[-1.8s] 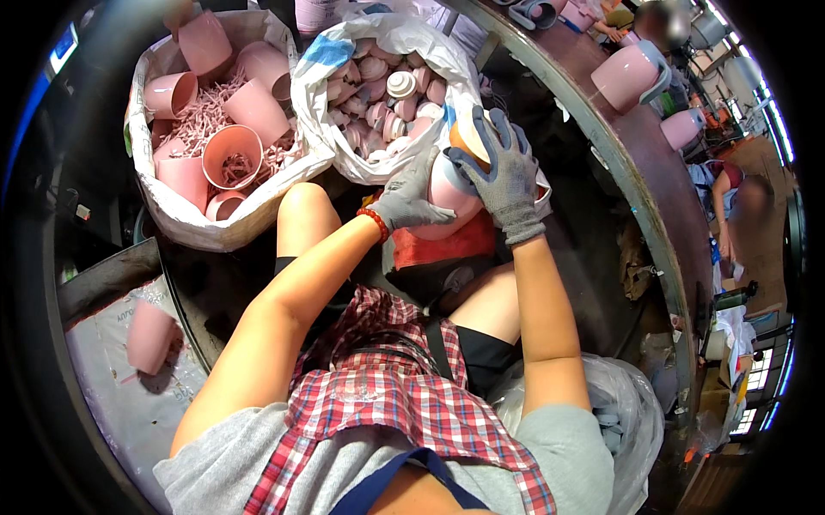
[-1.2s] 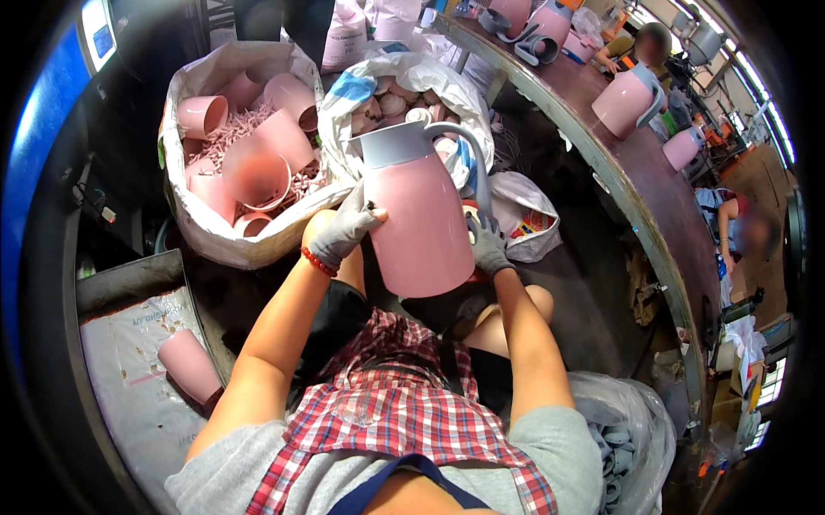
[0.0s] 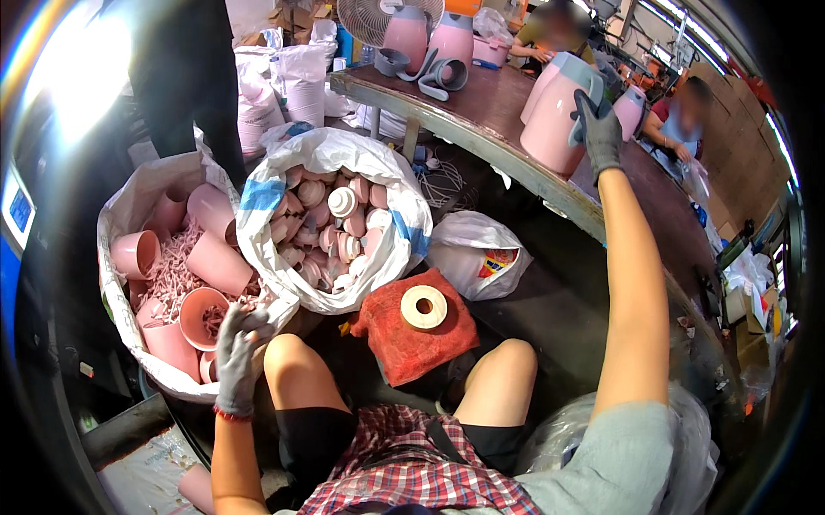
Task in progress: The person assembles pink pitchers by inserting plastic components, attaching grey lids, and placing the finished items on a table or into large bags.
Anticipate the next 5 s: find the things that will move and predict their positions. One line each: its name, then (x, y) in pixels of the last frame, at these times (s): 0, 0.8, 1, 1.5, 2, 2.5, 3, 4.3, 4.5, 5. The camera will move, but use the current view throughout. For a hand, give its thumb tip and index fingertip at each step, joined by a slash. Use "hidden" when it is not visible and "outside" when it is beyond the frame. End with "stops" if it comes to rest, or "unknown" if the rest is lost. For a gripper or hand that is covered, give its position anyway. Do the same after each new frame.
pink pitcher with grey lid: (561, 118) (566, 97) stops
pink pitcher body: (197, 488) (211, 489) (216, 485) (109, 446) (93, 457) (163, 456) (376, 498) (371, 470) (399, 452) (438, 450)
left hand: (243, 336)/(237, 307) (202, 485)/(182, 497) (214, 485)/(194, 490) (156, 454)/(94, 453) (87, 405)/(98, 332) (135, 371)/(162, 282) (319, 488)/(292, 422) (333, 431)/(358, 399) (347, 399)/(365, 368) (366, 364)/(401, 350)
right hand: (571, 94)/(575, 101) (451, 159)/(454, 139) (395, 202)/(393, 169) (340, 337)/(327, 302) (306, 422)/(338, 387) (262, 376)/(291, 358) (375, 437)/(390, 425) (474, 351)/(466, 312) (582, 385)/(587, 356) (599, 494)/(618, 481)

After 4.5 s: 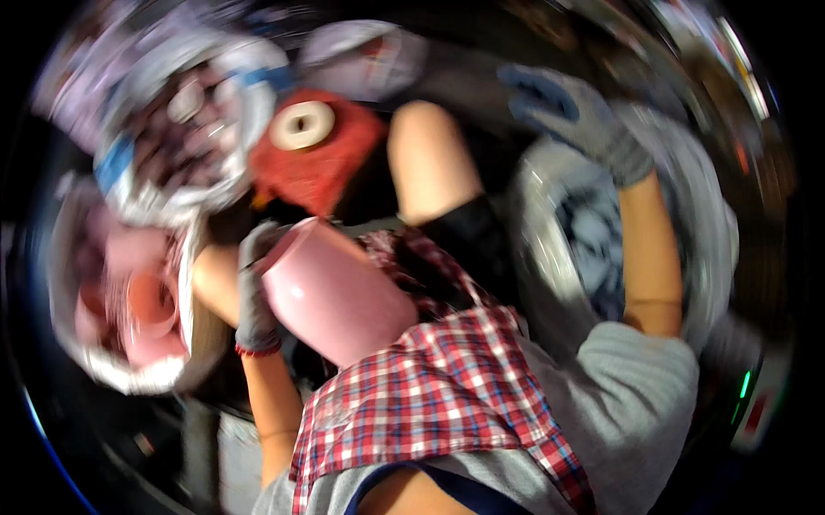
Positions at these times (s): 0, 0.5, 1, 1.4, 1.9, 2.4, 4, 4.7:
pink pitcher body: (335, 291) (332, 271) (325, 276) (322, 272) (330, 276) (336, 275) (365, 311) (362, 315)
grey lid with spout and handle: hidden hidden hidden hidden hidden hidden (275, 260) (299, 248)
left hand: (255, 263)/(270, 219) (250, 213)/(295, 177) (217, 268)/(262, 218) (242, 250)/(280, 214) (248, 262)/(284, 221) (259, 281)/(282, 233) (295, 346)/(287, 214) (283, 312)/(262, 185)
right hand: (527, 113)/(515, 76) (625, 264)/(639, 244) (626, 226)/(645, 214) (573, 134)/(598, 129) (598, 145)/(613, 139) (633, 154)/(644, 142) (373, 178)/(359, 150) (370, 192)/(349, 170)

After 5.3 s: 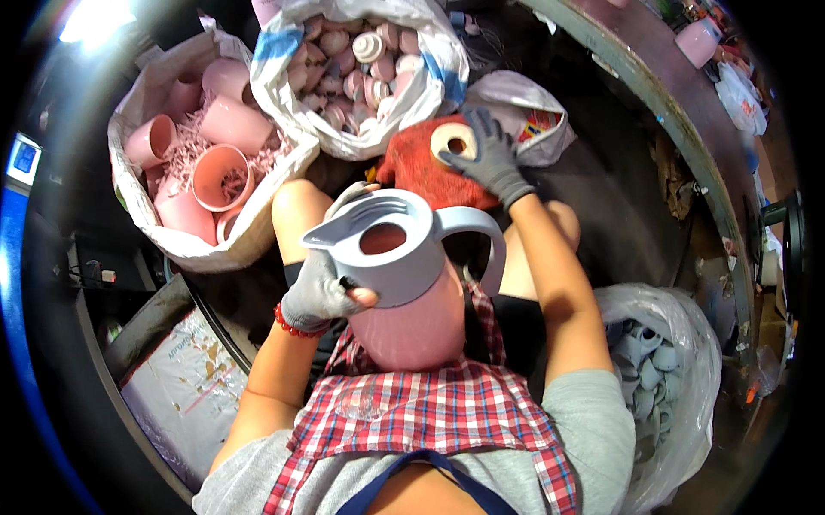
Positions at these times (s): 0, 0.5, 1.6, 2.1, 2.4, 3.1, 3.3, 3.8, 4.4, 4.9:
round wooden block with hole: (452, 144) (572, 9) hidden hidden (462, 153) stops
pink pitcher body: (407, 317) (449, 168) (375, 168) (493, 119) (662, 23) outside stops
grey lid with spout and handle: (387, 245) (458, 98) (312, 63) outside hidden outside stops
pink pitcher body: hidden hidden hidden hidden hidden hidden hidden (171, 334) (193, 324) (182, 309)
left hand: (383, 305)/(368, 179) (469, 146)/(422, 56) (333, 169)/(290, 92) (358, 127)/(359, 69) (288, 134)/(296, 97) (146, 269)/(136, 262) (147, 342)/(133, 354) (206, 388)/(196, 418) (184, 342)/(177, 351) (161, 338)/(166, 336)
right hand: (450, 157)/(474, 111) (575, 12)/outside (453, 137)/(465, 103) (626, 49)/(605, 39) unknown

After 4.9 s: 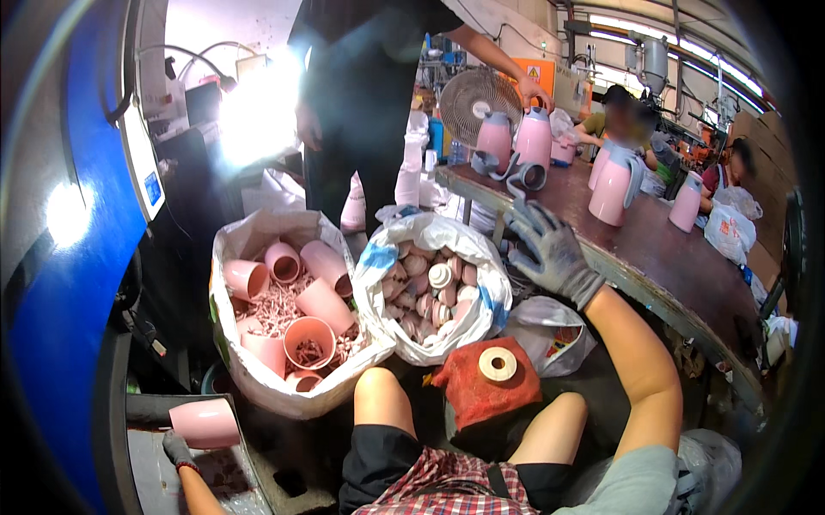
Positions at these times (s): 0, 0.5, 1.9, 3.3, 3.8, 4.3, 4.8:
pink pitcher body: (205, 424) (315, 313) (448, 482) (503, 458) (466, 460) (481, 452) (478, 450)
left hand: (172, 431)/(178, 433) (278, 334)/(279, 344) (415, 481)/(412, 482) (487, 409)/(509, 380) (448, 401)/(470, 376) (449, 421)/(480, 405) (445, 423)/(481, 407)
right hand: (519, 257)/(519, 221) (493, 309)/(490, 237) (471, 469)/(470, 447) outside/(694, 505) unknown

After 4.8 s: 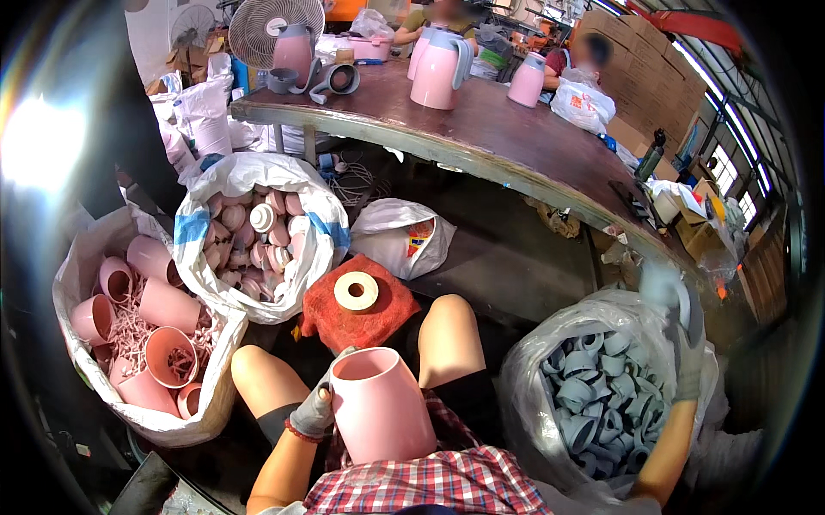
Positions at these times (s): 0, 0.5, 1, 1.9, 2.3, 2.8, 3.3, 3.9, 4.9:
round wooden block with hole: (356, 291) (356, 291) (356, 291) (356, 291) (356, 291) (356, 291) (356, 291) (389, 217) (364, 229)
pink pitcher body: (380, 406) (365, 410) (377, 428) (398, 440) (395, 439) (391, 436) (380, 435) (354, 330) (316, 328)
grey lid with spout and handle: (665, 286) (395, 298) (364, 365) (384, 379) (373, 378) (371, 381) (344, 384) (329, 272) (279, 276)
left hand: (330, 392)/(360, 351) (334, 427)/(316, 357) (344, 442)/(332, 364) (354, 438)/(360, 373) (352, 431)/(354, 373) (380, 410)/(342, 351) (348, 423)/(309, 353) (349, 313)/(283, 244) (314, 331)/(262, 287)
right hand: (669, 328)/(683, 297) (470, 274)/(447, 264) (421, 332)/(407, 316) (439, 351)/(419, 335) (426, 351)/(407, 338) (420, 362)/(399, 348) (405, 303)/(383, 296) (374, 225)/(378, 197) (356, 243)/(372, 203)

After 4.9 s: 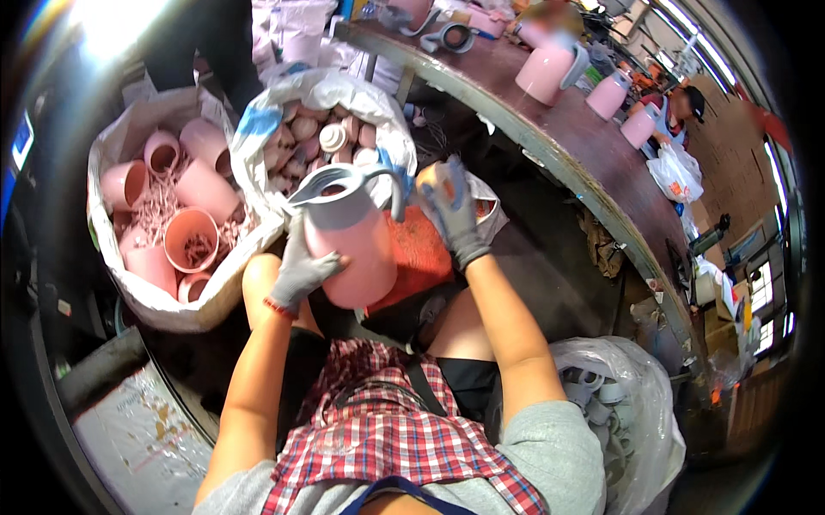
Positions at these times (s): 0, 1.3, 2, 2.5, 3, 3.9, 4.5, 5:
round wooden block with hole: (434, 183) (408, 251) stops
pink pitcher body: (353, 257) (547, 92) (541, 64) stops
grey lid with spout and handle: (338, 194) (578, 52) (556, 39) stops
pink pitcher body: hidden hidden hidden hidden hidden hidden (129, 416) (158, 420)
left hand: (352, 258)/(316, 200) (350, 221)/(357, 211) (361, 235)/(366, 220) (331, 215)/(337, 208) (178, 310)/(168, 295) (114, 347)/(80, 350) (146, 431)/(128, 452) (142, 441)/(133, 431)
right hand: (422, 193)/(450, 163) (578, 64)/(586, 59) (531, 108)/(546, 84) (480, 158)/(477, 122) (476, 207)/(474, 201) (465, 204)/(460, 197) stops

